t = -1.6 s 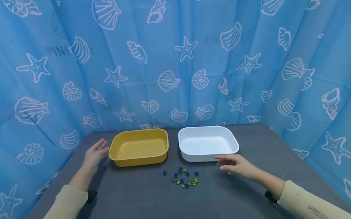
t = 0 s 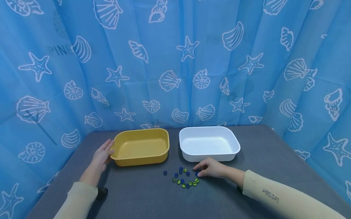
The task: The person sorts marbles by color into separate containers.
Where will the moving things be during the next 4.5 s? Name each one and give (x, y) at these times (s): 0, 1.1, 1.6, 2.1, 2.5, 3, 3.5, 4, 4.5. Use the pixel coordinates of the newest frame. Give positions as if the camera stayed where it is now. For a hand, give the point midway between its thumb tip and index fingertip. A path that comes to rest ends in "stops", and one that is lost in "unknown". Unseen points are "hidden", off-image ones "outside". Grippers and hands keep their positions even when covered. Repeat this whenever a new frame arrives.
blue glass marble: (197, 173) (195, 171) (189, 163) (181, 149) (173, 141) (163, 135) (152, 137) (149, 143) (149, 149)
right hand: (198, 173) (197, 172) (191, 164) (183, 150) (175, 142) (165, 135) (155, 136) (150, 143) (151, 149)

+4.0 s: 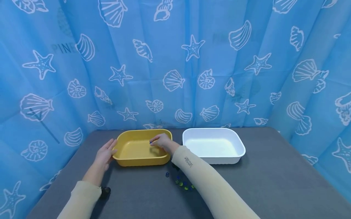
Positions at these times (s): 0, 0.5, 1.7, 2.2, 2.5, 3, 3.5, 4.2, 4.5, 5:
right hand: (153, 143) (154, 150) (160, 141) (174, 152) (185, 162) (194, 173) (195, 177) stops

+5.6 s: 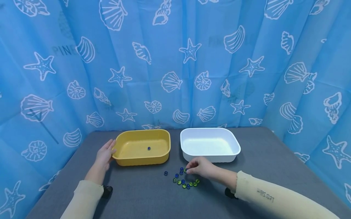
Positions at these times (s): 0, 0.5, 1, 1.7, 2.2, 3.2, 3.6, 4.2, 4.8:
blue glass marble: (186, 170) (179, 155) (171, 145) (158, 142) (151, 143) (152, 145) (152, 146) (124, 147) (124, 147)
right hand: (189, 171) (182, 156) (174, 146) (161, 143) (154, 144) (155, 147) (154, 145) (157, 138) (164, 149)

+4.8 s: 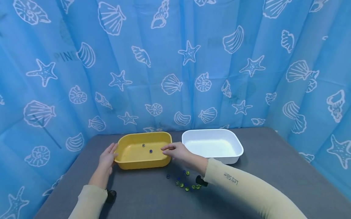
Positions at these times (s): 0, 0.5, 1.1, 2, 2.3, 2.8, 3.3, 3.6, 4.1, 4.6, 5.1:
blue glass marble: (190, 189) (190, 189) (190, 189) (190, 189) (190, 188) (188, 185) (185, 179) (183, 172) (176, 160) (168, 144) (159, 144)
right hand: (165, 151) (177, 167) (190, 181) (193, 189) (193, 190) (191, 186) (189, 179) (185, 174) (178, 160) (171, 145) (162, 145)

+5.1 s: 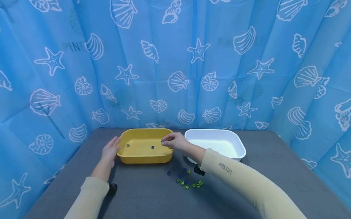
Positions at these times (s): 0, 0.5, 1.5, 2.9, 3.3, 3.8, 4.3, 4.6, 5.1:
blue glass marble: (162, 141) (154, 143) (154, 149) hidden hidden hidden hidden hidden hidden
right hand: (165, 142) (158, 145) (156, 150) (181, 162) (189, 179) (189, 181) stops

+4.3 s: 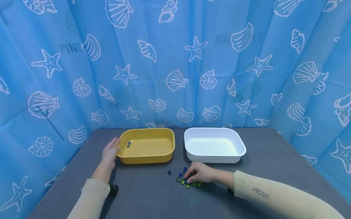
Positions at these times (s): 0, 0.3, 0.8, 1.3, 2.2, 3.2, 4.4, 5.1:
blue glass marble: (186, 181) (186, 181) (186, 181) (184, 176) (177, 158) (164, 137) (154, 148) (151, 154)
right hand: (189, 181) (189, 181) (189, 181) (188, 177) (180, 158) (167, 138) (157, 148) (158, 135)

